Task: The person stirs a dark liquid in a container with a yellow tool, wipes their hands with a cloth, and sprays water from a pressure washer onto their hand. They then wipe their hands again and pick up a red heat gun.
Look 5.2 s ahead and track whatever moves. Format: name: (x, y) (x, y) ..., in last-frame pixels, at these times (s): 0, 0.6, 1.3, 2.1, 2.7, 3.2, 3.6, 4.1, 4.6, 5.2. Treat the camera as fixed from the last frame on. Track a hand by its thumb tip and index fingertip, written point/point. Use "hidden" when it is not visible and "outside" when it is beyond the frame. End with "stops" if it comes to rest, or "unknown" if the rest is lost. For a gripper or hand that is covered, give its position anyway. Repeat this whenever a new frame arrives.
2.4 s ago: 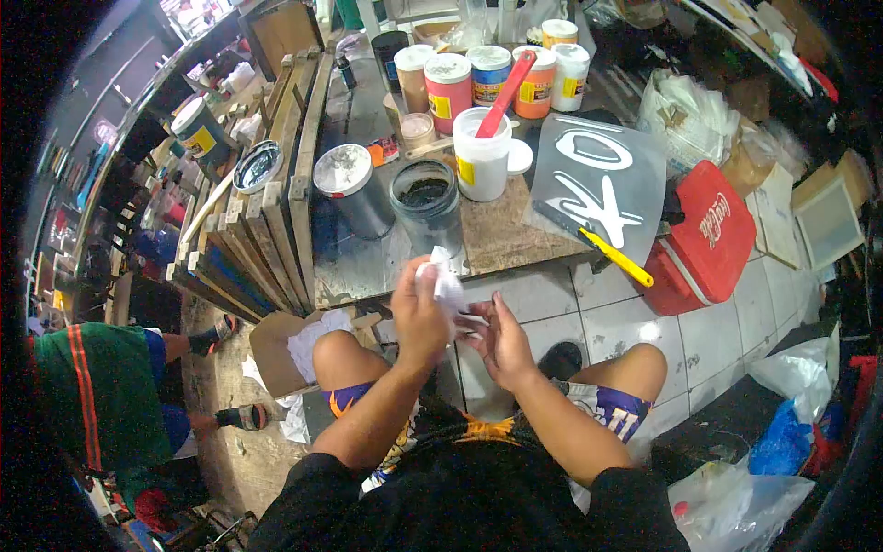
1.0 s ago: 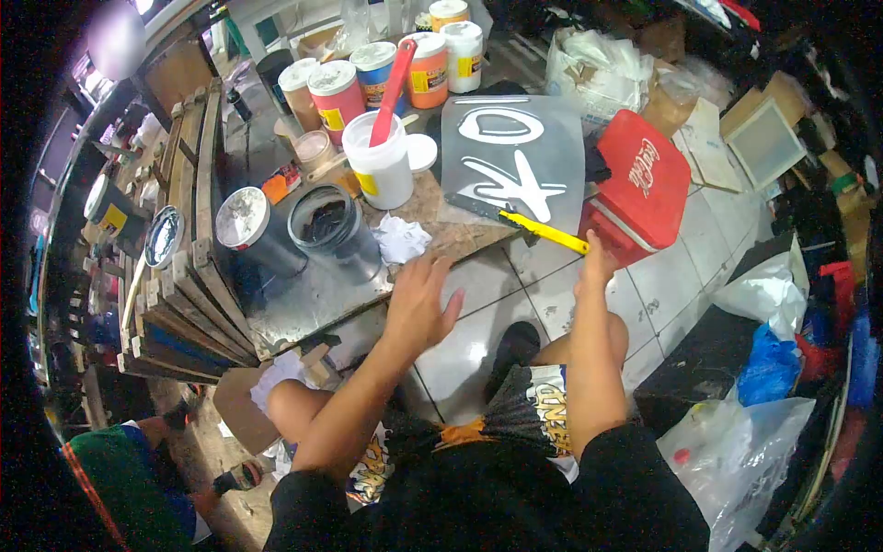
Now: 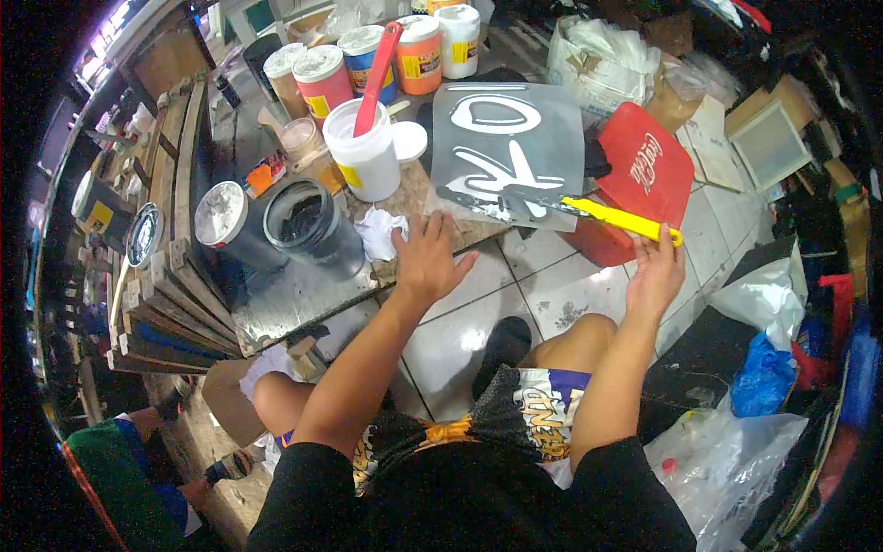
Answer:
yellow-handled spatula: (596, 211) (638, 205) (139, 463) (252, 243) (258, 255) hidden hidden hidden hidden (253, 214)
gray jar of dark ink: (312, 229) (312, 229) (311, 276) (299, 253) (320, 245) (291, 262) (291, 268) stops
left hand: (472, 252)/(446, 215) (334, 262)/(274, 232) (324, 309)/(268, 258) (321, 302)/(263, 258) (329, 288)/(271, 253) (338, 291)/(307, 247) stops
right hand: (669, 224)/(665, 223) (783, 264)/(775, 236) (266, 502)/(261, 437) (226, 172)/(246, 208) (256, 133)/(262, 167) (244, 202)/(258, 223) (235, 195)/(247, 223) (225, 198)/(242, 222) stops

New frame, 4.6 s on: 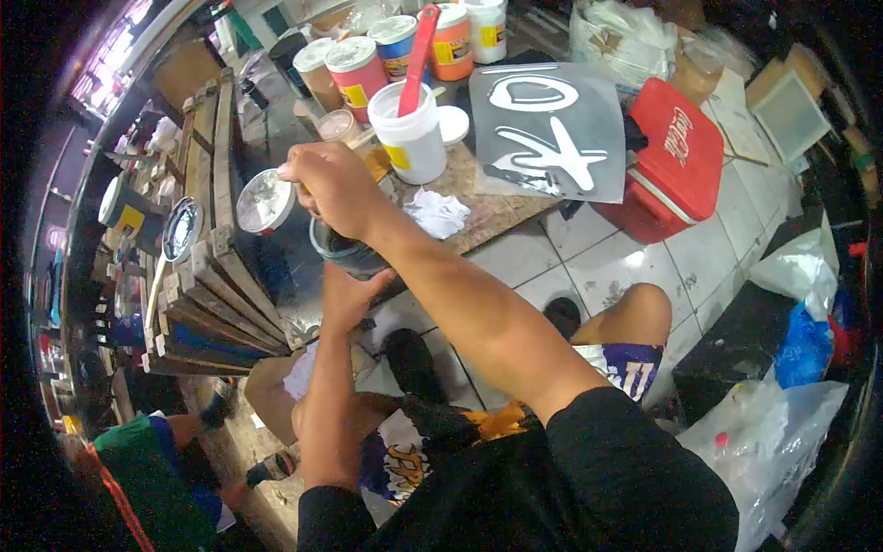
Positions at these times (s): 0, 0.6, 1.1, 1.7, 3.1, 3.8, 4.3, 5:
yellow-handled spatula: hidden (301, 194) (299, 194) (300, 194) (276, 258) (300, 214) (317, 187) (334, 189)
gray jar of dark ink: (346, 250) (347, 252) (347, 253) (347, 253) (363, 242) (349, 241) (375, 239) (383, 242)
left hand: (394, 270)/(362, 231) (394, 266)/(359, 226) (392, 268)/(354, 227) (393, 267)/(357, 224) (392, 280)/(340, 220) (404, 259)/(338, 215) (424, 285)/(355, 227) (431, 275)/(350, 229)
right hand: (285, 161)/(305, 188) (280, 167)/(301, 191) (277, 166)/(300, 191) (277, 167)/(300, 192) (321, 217)/(330, 248) (275, 131)/(292, 158) (284, 99)/(299, 137) (308, 104)/(321, 150)

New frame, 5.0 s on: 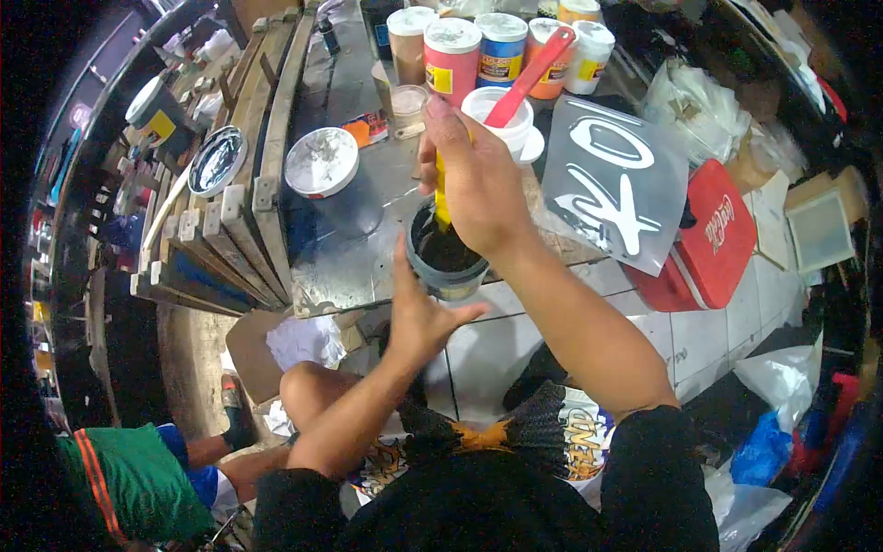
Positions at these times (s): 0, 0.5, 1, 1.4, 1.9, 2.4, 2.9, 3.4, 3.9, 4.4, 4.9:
yellow-handled spatula: (443, 201) (453, 197) (447, 196) (439, 199) (449, 197) (442, 199) (455, 190) (447, 216) (456, 219) (486, 192) (496, 187)
gray jar of dark ink: (446, 254) (449, 257) (452, 252) (453, 250) (454, 248) (455, 249) (461, 246) (456, 245) (462, 252) (459, 239) (460, 238)
left hand: (481, 301)/(412, 227) (443, 310)/(443, 225) (443, 304)/(447, 218) unknown
right hand: (450, 95)/(435, 147) (417, 148)/(443, 195) (419, 167)/(441, 205) (397, 148)/(420, 186) (424, 140)/(427, 180) (418, 168)/(424, 176) (424, 150)/(445, 177) (466, 119)/(454, 160) (472, 137)/(460, 176) (505, 97)/(496, 124) (508, 64)/(489, 108)

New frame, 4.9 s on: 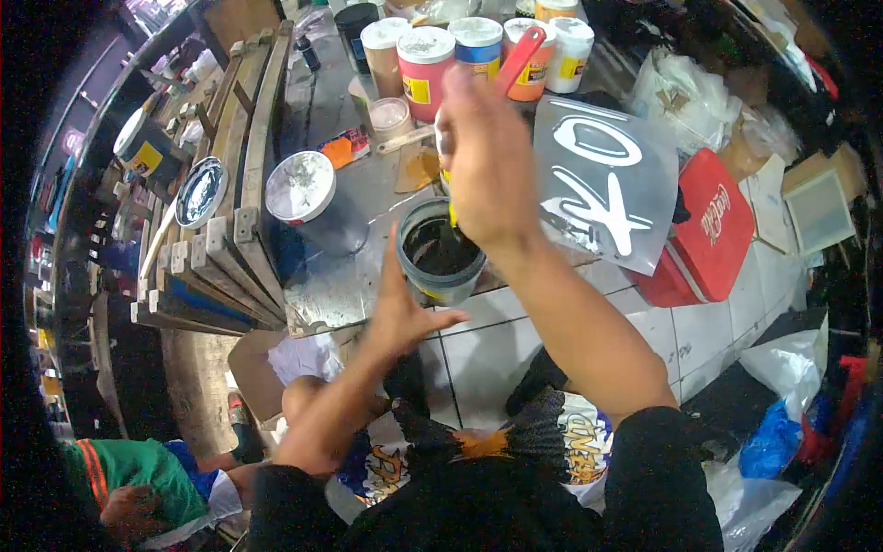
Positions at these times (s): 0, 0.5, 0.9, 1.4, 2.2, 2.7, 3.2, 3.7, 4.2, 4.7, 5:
yellow-handled spatula: (453, 211) (419, 224) (395, 224) (446, 255) (392, 327) (443, 288) (437, 261) (401, 266) (396, 277) (436, 261) (410, 228)
gray jar of dark ink: (440, 254) (435, 265) (430, 277) (452, 281) (436, 276) (443, 272) (447, 263) (442, 261) stops
left hand: (457, 303)/(409, 228) (411, 314)/(434, 253) (455, 302)/(426, 246) (437, 324)/(431, 239) (424, 306)/(417, 231) (428, 297)/(414, 221) (436, 298)/(416, 224) unknown
right hand: (450, 82)/(444, 127) (402, 135)/(407, 186) (372, 172)/(381, 207) (419, 220)/(436, 237) (451, 292)/(445, 291) (464, 251)/(466, 247) (479, 178)/(473, 210) (472, 218)/(466, 238) (479, 234)/(477, 256) (467, 156)/(446, 190) (446, 108)/(426, 149)

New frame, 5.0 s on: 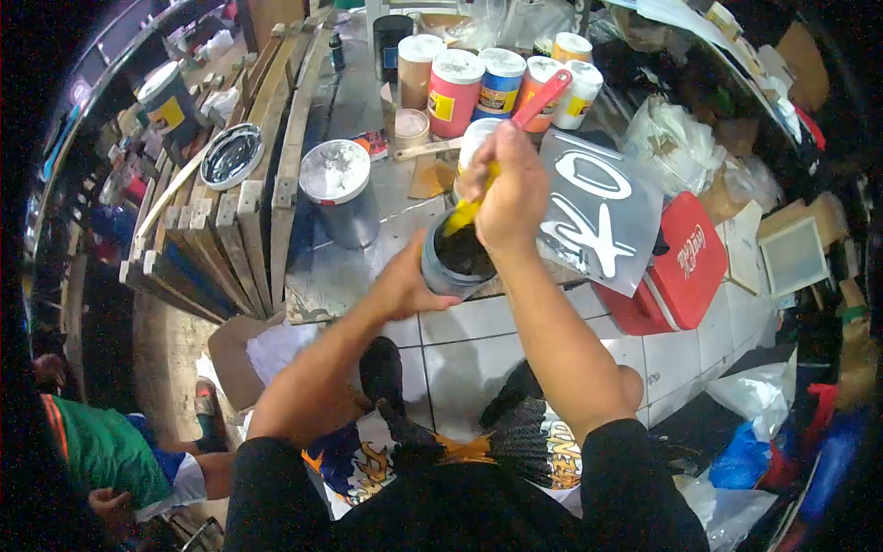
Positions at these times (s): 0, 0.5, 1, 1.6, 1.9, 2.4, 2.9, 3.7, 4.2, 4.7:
yellow-handled spatula: (464, 214) (482, 201) (463, 211) (435, 225) (438, 264) (443, 290) (470, 268) (498, 268) (461, 222) (462, 264)
gray jar of dark ink: (457, 257) (458, 249) (454, 257) (429, 265) (436, 261) (444, 272) (455, 275) (460, 261) (436, 254) (438, 258)
left hand: (454, 294)/(442, 224) (481, 288)/(438, 225) (488, 300)/(443, 233) (457, 283)/(416, 216) (434, 302)/(437, 227) (427, 301)/(437, 228) (435, 307)/(440, 233) (451, 305)/(441, 233) (431, 315)/(451, 239) (444, 302)/(436, 234)
right hand: (512, 124)/(486, 153) (507, 117)/(491, 146) (481, 112)/(461, 141) (439, 172)/(436, 203) (487, 259)/(479, 262) (467, 279)/(476, 285) (509, 222)/(510, 251) (557, 204)/(524, 228) (504, 122)/(486, 160) (472, 182)/(486, 232)

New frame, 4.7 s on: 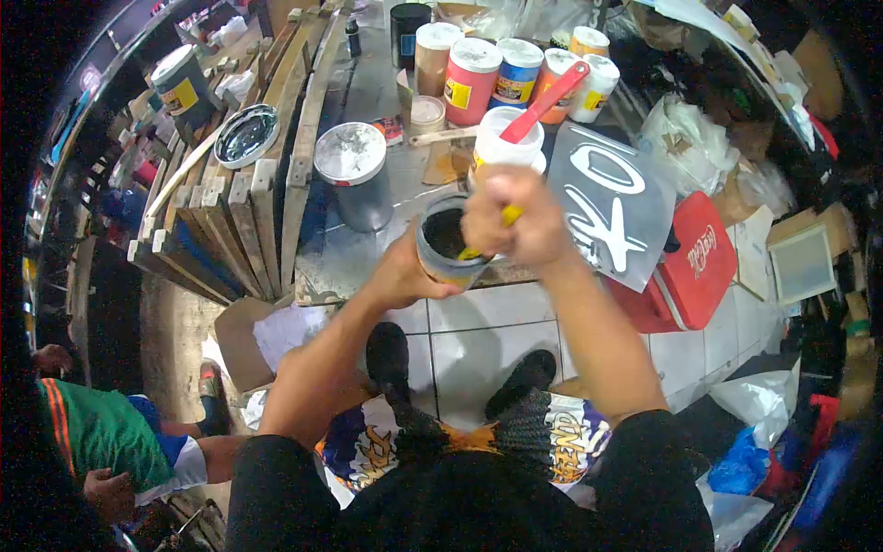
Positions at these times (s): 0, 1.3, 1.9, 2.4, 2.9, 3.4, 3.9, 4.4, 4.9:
yellow-handled spatula: (477, 246) (488, 243) (477, 238) (482, 220) (487, 196) (467, 174) (507, 245) (474, 239) (453, 287)
gray jar of dark ink: (451, 243) (484, 263) (479, 264) (469, 263) (467, 233) (458, 253) (472, 258) stops
left hand: (455, 287)/(450, 219) (468, 299)/(469, 222) (463, 293)/(470, 222) (469, 297)/(466, 226) (496, 273)/(454, 217) (493, 280)/(444, 222) (448, 290)/(458, 216) stops
right hand: (491, 164)/(503, 214) (523, 219)/(522, 239) (501, 241)/(501, 243) (515, 159)/(497, 186) (512, 101)/(493, 131) (461, 129)/(462, 157) (518, 202)/(532, 217) (514, 256)/(519, 258) (512, 304)/(511, 298)

